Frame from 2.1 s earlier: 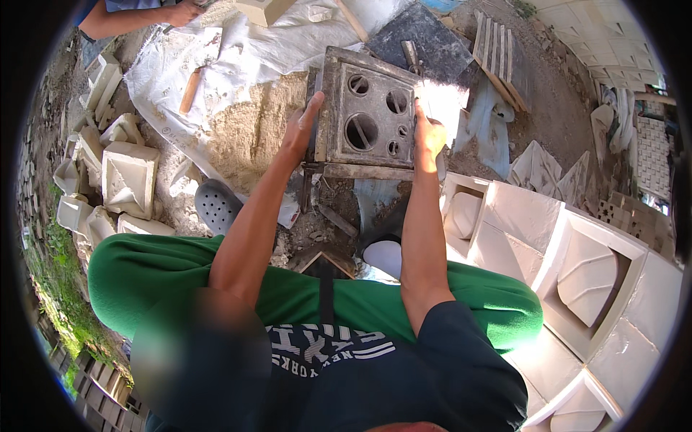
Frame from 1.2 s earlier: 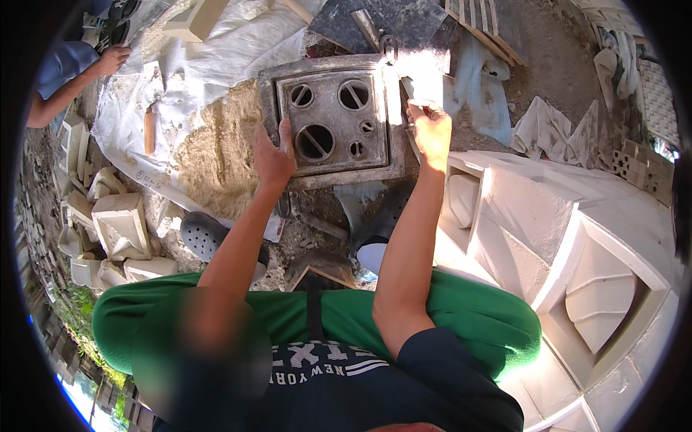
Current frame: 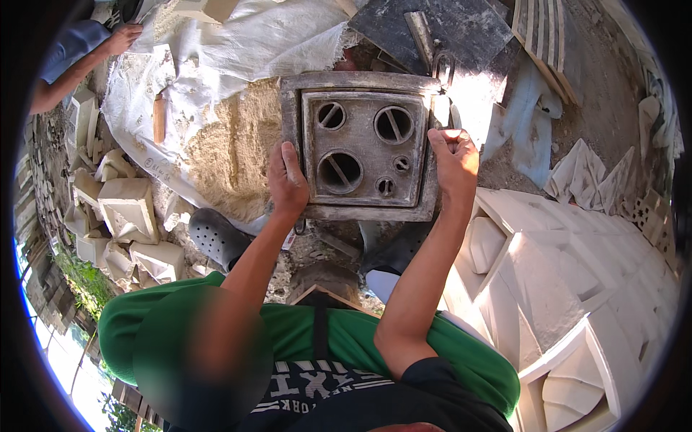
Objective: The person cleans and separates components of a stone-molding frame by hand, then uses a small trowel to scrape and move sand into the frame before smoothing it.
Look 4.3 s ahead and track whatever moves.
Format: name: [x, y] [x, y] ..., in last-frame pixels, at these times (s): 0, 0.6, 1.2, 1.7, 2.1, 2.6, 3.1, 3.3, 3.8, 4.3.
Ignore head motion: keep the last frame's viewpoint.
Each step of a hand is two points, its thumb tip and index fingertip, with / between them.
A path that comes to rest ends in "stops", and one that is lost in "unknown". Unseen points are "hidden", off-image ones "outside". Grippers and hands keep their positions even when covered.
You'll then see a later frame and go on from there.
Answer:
square mold core with round pegs: [363, 148] [372, 142] [368, 141] [367, 133] [367, 129] [369, 129] [366, 135] [367, 135] [370, 133] [372, 120]
L-shaped metal mold wall with latch: [290, 121] [300, 116] [299, 124] [301, 123] [302, 119] [303, 118] [299, 122] [301, 122] [305, 119] [311, 123]
L-shaped metal mold wall with latch: [376, 214] [382, 205] [377, 198] [415, 185] [416, 185] [415, 199] [411, 204] [411, 205] [414, 202] [363, 187]
left hand: [287, 146]/[294, 150] [296, 138]/[301, 134] [293, 136]/[302, 138] [304, 168]/[304, 158] [305, 163]/[307, 165] [309, 162]/[313, 163] [303, 164]/[306, 169] [303, 163]/[307, 166] [305, 165]/[307, 165] [304, 154]/[322, 162]
right hand: [432, 133]/[437, 140] [438, 119]/[447, 126] [448, 155]/[439, 141] [345, 192]/[354, 173] [334, 198]/[355, 172] [337, 199]/[350, 174] [334, 200]/[348, 171] [335, 203]/[349, 173] [362, 194]/[355, 180] [373, 198]/[363, 178]

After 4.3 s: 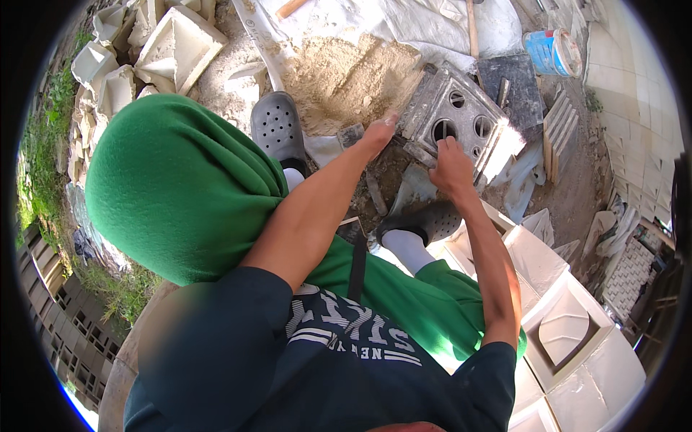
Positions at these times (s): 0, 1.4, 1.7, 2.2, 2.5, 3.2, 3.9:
square mold core with round pegs: [463, 118] [451, 104] [436, 132] [445, 130] [438, 123] [437, 119] [441, 123]
L-shaped metal mold wall with latch: [419, 95] [402, 109] [414, 129] [425, 131] [408, 124] [393, 112] [397, 117]
L-shaped metal mold wall with latch: [427, 158] [459, 141] [457, 107] [465, 98] [455, 88] [451, 88] [457, 91]
left hand: [396, 112]/[388, 128] [394, 133]/[395, 145] [360, 26]/[387, 41] [373, 17]/[416, 49] [335, 36]/[386, 42] [358, 42]/[387, 42] [357, 42]/[392, 49]
right hand: [437, 166]/[441, 148] [463, 125]/[456, 112] [452, 81]/[449, 77] [550, 85]/[541, 72] [500, 136]/[483, 123] [478, 127]/[481, 133] [452, 130]/[475, 133]

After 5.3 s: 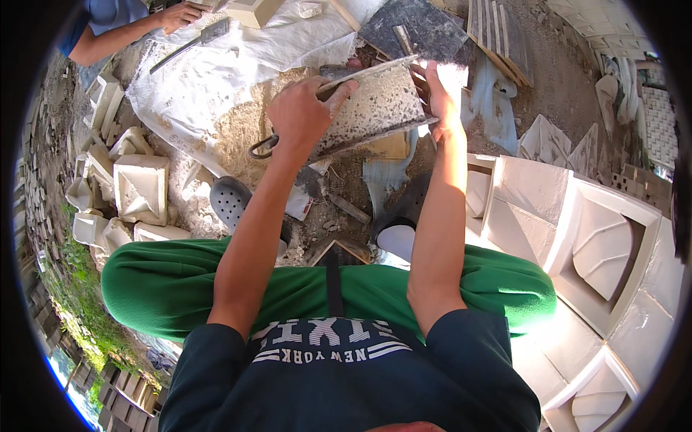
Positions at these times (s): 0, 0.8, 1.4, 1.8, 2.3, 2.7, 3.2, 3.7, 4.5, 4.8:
square mold core with round pegs: hidden [375, 129] [362, 103] [352, 115] [345, 125] [336, 143] [353, 128] [354, 111] [371, 116] [365, 118]
L-shaped metal mold wall with latch: hidden [316, 138] [316, 105] [305, 142] [298, 140] [286, 149] [299, 142] [304, 121] [323, 123] [318, 126]
L-shaped metal mold wall with latch: [373, 105] [414, 175] [378, 146] [347, 77] [348, 85] [349, 104] [373, 78] [365, 67] stops
left hand: [354, 90]/[323, 88] [389, 178]/[379, 148] [359, 126]/[342, 116] [321, 63]/[299, 64] [338, 67]/[303, 78] [346, 85]/[315, 80] [371, 73]/[346, 74] [324, 6]/[314, 14] [321, 120]/[327, 123] [319, 126]/[326, 130]
right hand: [432, 64]/[412, 67] [463, 140]/[441, 128] [456, 124]/[433, 110] [388, 98]/[402, 90] [391, 113]/[406, 116] [382, 147]/[398, 153] [405, 131]/[409, 152] [402, 110]/[408, 126] [415, 98]/[421, 110] [417, 108]/[420, 118]

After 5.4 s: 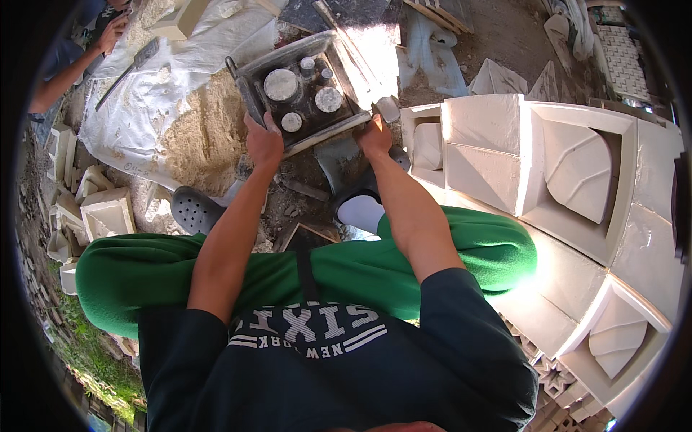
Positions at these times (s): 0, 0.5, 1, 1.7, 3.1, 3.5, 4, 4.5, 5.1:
square mold core with round pegs: [302, 96] [298, 104] [293, 104] [290, 104] [292, 105] [297, 102] [294, 107] [296, 101] [298, 102]
L-shaped metal mold wall with latch: [256, 111] [250, 115] [245, 115] [242, 113] [243, 111] [247, 110] [245, 115] [246, 108] [247, 109]
right hand: [365, 123]/[373, 122] [359, 140]/[364, 140] [345, 135]/[346, 141] [349, 144]/[355, 140] [354, 141]/[353, 138] [362, 141]/[366, 137] [357, 140]/[366, 132] [359, 135]/[367, 134] [364, 130]/[360, 136]

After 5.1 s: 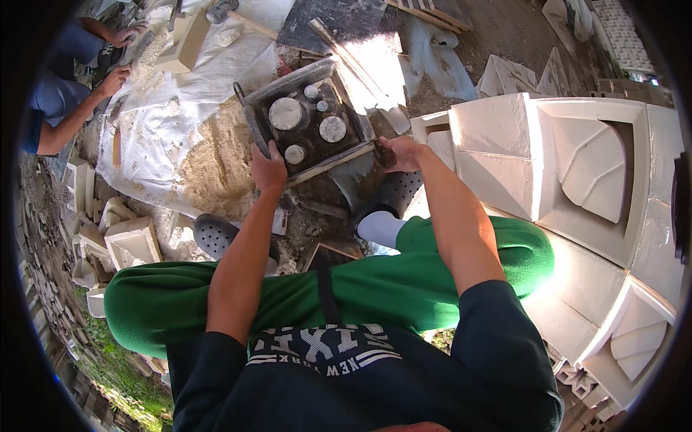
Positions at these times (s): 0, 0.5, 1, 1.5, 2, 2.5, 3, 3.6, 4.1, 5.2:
L-shaped metal mold wall with latch: [258, 135] [261, 136] [257, 137] [268, 134] [263, 137] [260, 139] [256, 139] [262, 151] [259, 154] [191, 208]
left hand: [271, 141]/[252, 142] [274, 142]/[255, 142] [271, 144]/[253, 144] [281, 139]/[266, 141] [275, 144]/[264, 144] [268, 145]/[256, 144] [268, 144]/[261, 141] [278, 169]/[269, 160] [274, 174]/[270, 159] [213, 235]/[210, 217]
right hand: [377, 144]/[373, 151] [371, 155]/[378, 148] [390, 132]/[391, 124] [392, 102]/[391, 111] [355, 116]/[369, 100] [366, 114]/[373, 108] [376, 113]/[376, 131] [354, 116]/[376, 113] [357, 113]/[377, 106] [338, 58]/[335, 64]

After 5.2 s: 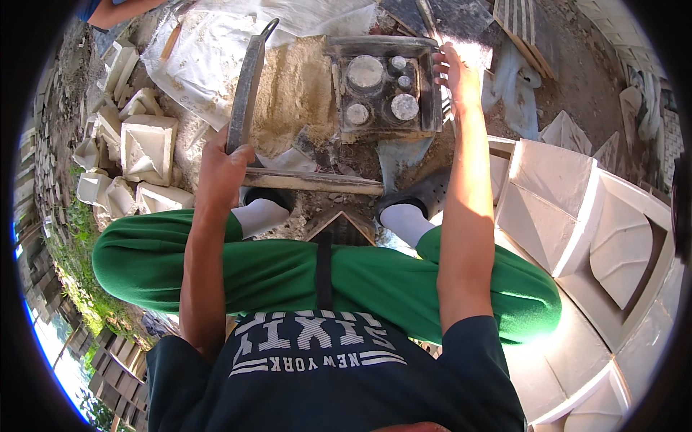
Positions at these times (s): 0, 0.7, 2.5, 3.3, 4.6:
L-shaped metal mold wall with latch: [240, 117] [277, 131] [236, 87] stops
L-shaped metal mold wall with latch: [391, 45] [419, 49] [393, 48] [394, 56] [395, 50]
left hand: [249, 155]/[254, 136] [284, 161]/[288, 141] [232, 102]/[231, 99] [345, 90]/[342, 88] [352, 116]/[347, 119]
right hand: [446, 48]/[438, 51] [348, 19]/[349, 24] [439, 89]/[449, 98] [442, 54]/[440, 66] [440, 74]/[447, 84]

